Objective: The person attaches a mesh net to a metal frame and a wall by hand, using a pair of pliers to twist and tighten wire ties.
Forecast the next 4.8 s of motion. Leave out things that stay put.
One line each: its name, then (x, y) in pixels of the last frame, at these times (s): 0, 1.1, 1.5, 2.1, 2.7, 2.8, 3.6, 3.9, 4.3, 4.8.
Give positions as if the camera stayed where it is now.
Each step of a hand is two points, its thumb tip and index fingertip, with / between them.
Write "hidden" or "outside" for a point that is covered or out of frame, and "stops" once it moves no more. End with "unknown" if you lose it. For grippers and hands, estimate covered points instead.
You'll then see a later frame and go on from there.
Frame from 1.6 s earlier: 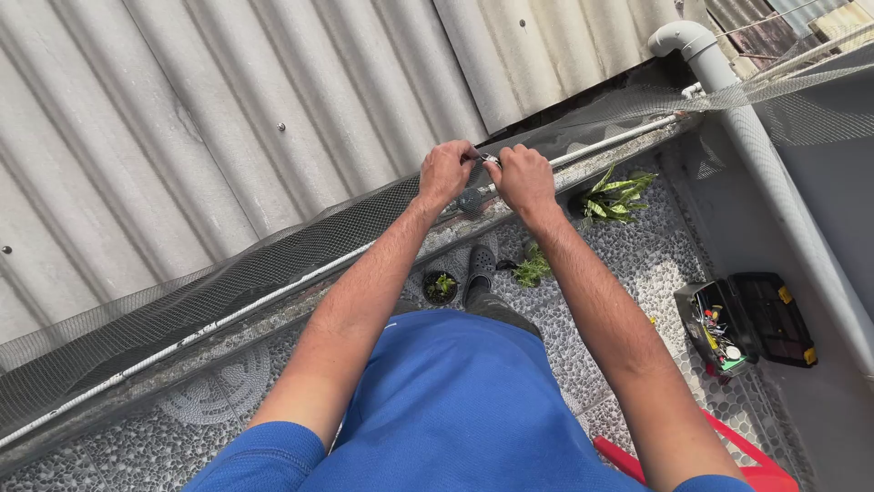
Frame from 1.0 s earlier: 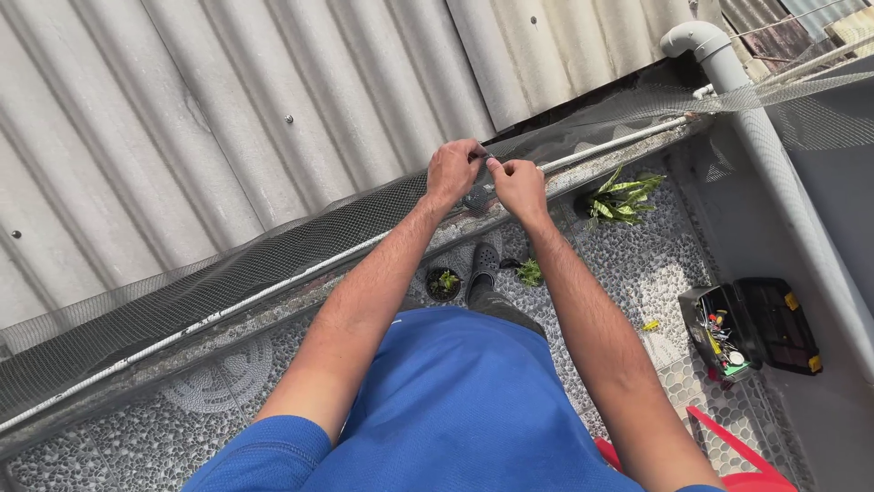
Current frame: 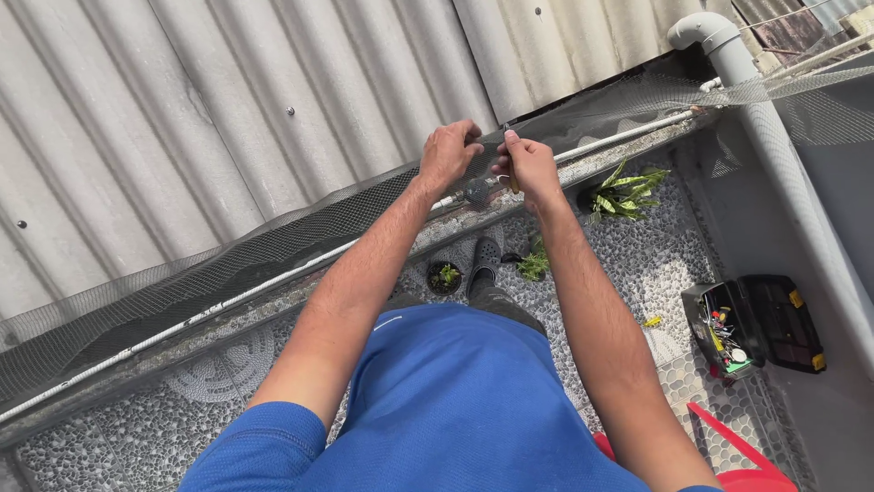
small pliers: (509, 153) (529, 171) (558, 162) (603, 156) (604, 134) (605, 132) (637, 107) (644, 105) (639, 93) (633, 89)
long grey mesh net: (403, 187) (480, 140) (509, 124) (528, 116) (526, 114) (527, 113) (540, 110) (542, 111) (536, 115) (528, 120)
left hand: (478, 147)/(480, 135) (480, 115)/(473, 122) (490, 118)/(483, 108) (598, 102)/(595, 94) (594, 98)/(592, 95) (595, 94)/(594, 93) (614, 90)/(616, 85) (616, 90)/(618, 87) (609, 93)/(610, 89) (613, 97)/(612, 95)
right hand: (507, 130)/(498, 150) (523, 169)/(519, 177) (554, 163)/(549, 169) (600, 151)/(592, 157) (598, 134)/(592, 141) (598, 133)/(592, 138) (631, 107)/(627, 112) (639, 102)/(637, 105) (638, 102)/(644, 95) (637, 100)/(647, 97)

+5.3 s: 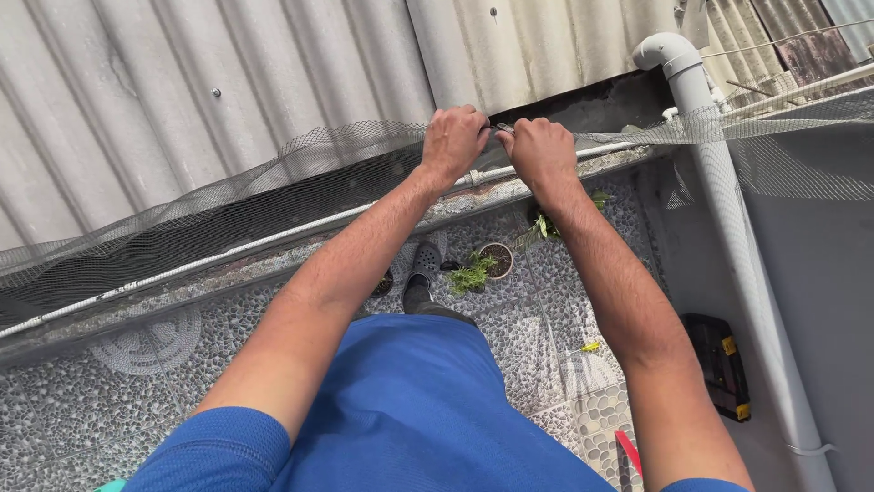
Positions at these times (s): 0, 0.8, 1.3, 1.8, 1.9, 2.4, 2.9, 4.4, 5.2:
small pliers: (504, 128) (501, 141) (497, 138) (499, 138) (500, 138) (560, 132) (551, 145) (542, 140) (539, 143)
long grey mesh net: (382, 146) (377, 146) (377, 148) (377, 148) (378, 146) (393, 145) (413, 151) (404, 155) (407, 156)
left hand: (487, 130)/(484, 131) (486, 135)/(482, 134) (487, 136)/(485, 135) (487, 136)/(485, 137) (488, 136)/(486, 136) (515, 130)/(509, 106) (528, 126)/(533, 122) (521, 136)/(522, 131) (522, 141)/(519, 138)
right hand: (497, 132)/(526, 143) (493, 142)/(513, 154) (490, 142)/(508, 154) (491, 136)/(510, 159) (489, 137)/(506, 159) (549, 131)/(564, 139) (542, 144)/(554, 147) (534, 139)/(548, 156) (531, 143)/(538, 155)

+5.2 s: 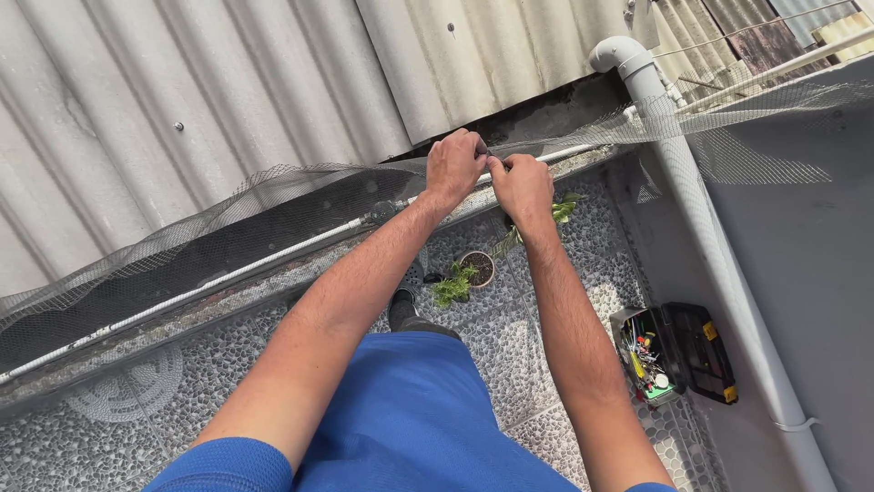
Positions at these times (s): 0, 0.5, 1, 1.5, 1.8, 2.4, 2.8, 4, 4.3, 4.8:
small pliers: (498, 160) (499, 163) (526, 159) (523, 154) (522, 158) (520, 154) (522, 169) (545, 153) (545, 151) (565, 167)
long grey mesh net: (371, 182) (373, 182) (376, 177) (387, 179) (385, 178) (384, 179) (385, 179) (406, 175) stops
left hand: (483, 159)/(480, 156) (485, 160)/(482, 159) (493, 157)/(489, 140) (498, 149)/(499, 148) (497, 149)/(499, 147) (499, 152)/(499, 151) (500, 152)/(501, 149) (527, 148)/(529, 145) (526, 150)/(526, 148) (529, 143)/(535, 136)
right hand: (490, 161)/(499, 171) (488, 160)/(497, 176) (516, 155)/(525, 164) (516, 157)/(530, 162) (515, 161)/(530, 167) (514, 156)/(527, 169) (513, 165)/(511, 185) (540, 160)/(554, 162) (538, 157)/(555, 165) (553, 162)/(559, 173)

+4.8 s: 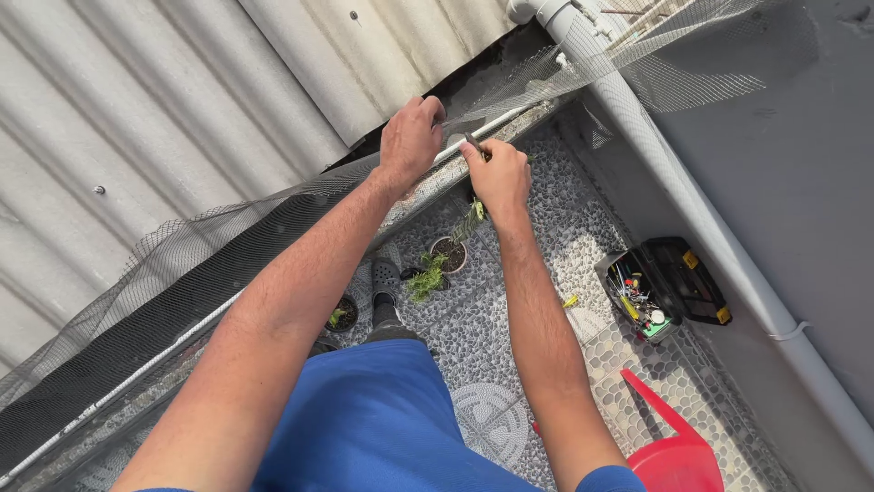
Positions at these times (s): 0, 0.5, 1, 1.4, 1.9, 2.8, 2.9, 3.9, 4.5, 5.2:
small pliers: (477, 146) (485, 127) (479, 123) (476, 126) (482, 133) (482, 136) (489, 132) (469, 136) (469, 127) (468, 117)
long grey mesh net: (314, 195) (327, 186) (327, 184) (323, 185) (325, 185) (327, 187) (328, 186) (327, 185) (336, 175) (333, 174)
left hand: (437, 129)/(440, 120) (447, 128)/(453, 114) (460, 129)/(460, 121) (459, 136)/(460, 130) (459, 135)/(460, 132) (467, 140)/(457, 136) (463, 148)/(456, 131) (452, 126)/(446, 125) (450, 114)/(446, 117) (454, 115)/(447, 115)
right hand: (462, 145)/(474, 154) (474, 128)/(487, 128) (475, 132)/(491, 128) (472, 131)/(491, 135) (473, 139)/(490, 137) (471, 139)/(484, 152) (474, 133)/(493, 153) (464, 144)/(474, 131) (467, 129)/(473, 122) (473, 134)/(482, 127)

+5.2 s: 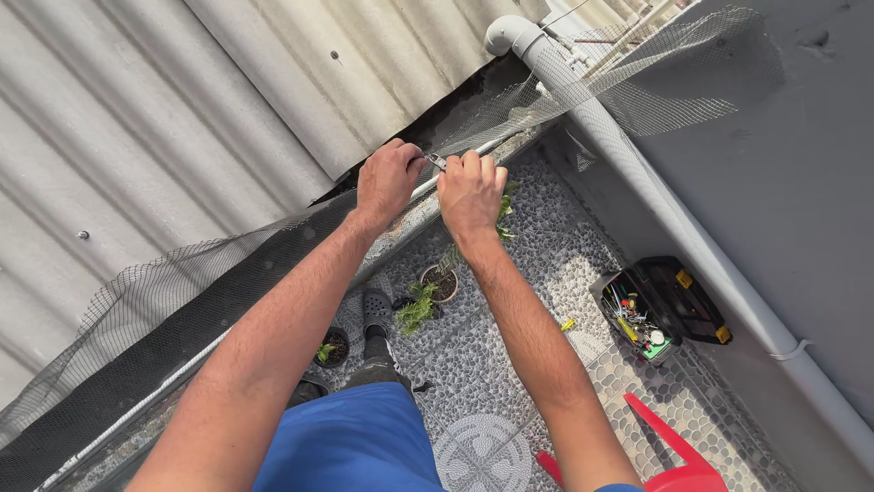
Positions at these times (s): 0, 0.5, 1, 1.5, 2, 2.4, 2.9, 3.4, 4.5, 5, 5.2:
small pliers: (438, 163) (438, 167) (455, 174) (454, 181) (451, 176) (447, 173) (456, 172) (461, 186) (431, 238) (409, 249) (384, 254)
long grey mesh net: (306, 224) (291, 232) (297, 235) (304, 228) (303, 228) (303, 225) (303, 224) (302, 223) (298, 218) (298, 218) (251, 236)
left hand: (425, 161)/(419, 161) (430, 170)/(423, 172) (438, 177)/(430, 177) (438, 181)/(433, 178) (436, 179)/(432, 178) (436, 176)/(432, 177) (442, 174)/(436, 176) (437, 176)/(435, 172) (402, 234)/(425, 217) (397, 225)/(396, 222) (329, 212)/(328, 206)
right hand: (445, 178)/(453, 171) (449, 176)/(455, 174) (453, 186)/(459, 192) (453, 191)/(460, 183) (450, 187)/(466, 181) (446, 182)/(466, 177) (469, 189)/(471, 191) (457, 203)/(471, 198) (430, 265)/(432, 251) (399, 256)/(397, 249) (375, 259)/(379, 254)

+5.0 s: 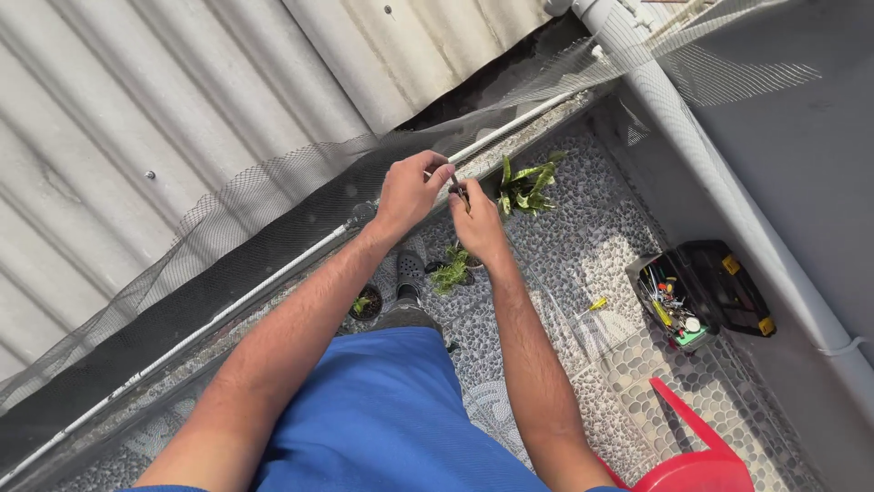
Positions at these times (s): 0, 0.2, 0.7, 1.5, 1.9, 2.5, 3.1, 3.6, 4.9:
small pliers: (460, 191) (436, 196) (405, 155) (404, 145) (407, 139) (335, 175) (318, 181) (325, 187) (349, 206)
long grey mesh net: (361, 153) (314, 167) (306, 172) (306, 185) (300, 188) (232, 213) (237, 215) (240, 223) (234, 242)
left hand: (451, 167)/(449, 165) (387, 149)/(387, 144) (389, 144)/(385, 141) (385, 146)/(383, 144) (389, 146)/(384, 144) (304, 171)/(303, 169) (310, 179)/(309, 177) (315, 185)/(314, 184) (299, 188)/(312, 181)
right hand: (451, 196)/(449, 191) (427, 199)/(430, 196) (399, 163)/(414, 153) (403, 154)/(422, 149) (392, 147)/(411, 156) (326, 182)/(346, 172) (317, 191)/(339, 187) (319, 195)/(341, 217) (339, 211)/(365, 224)

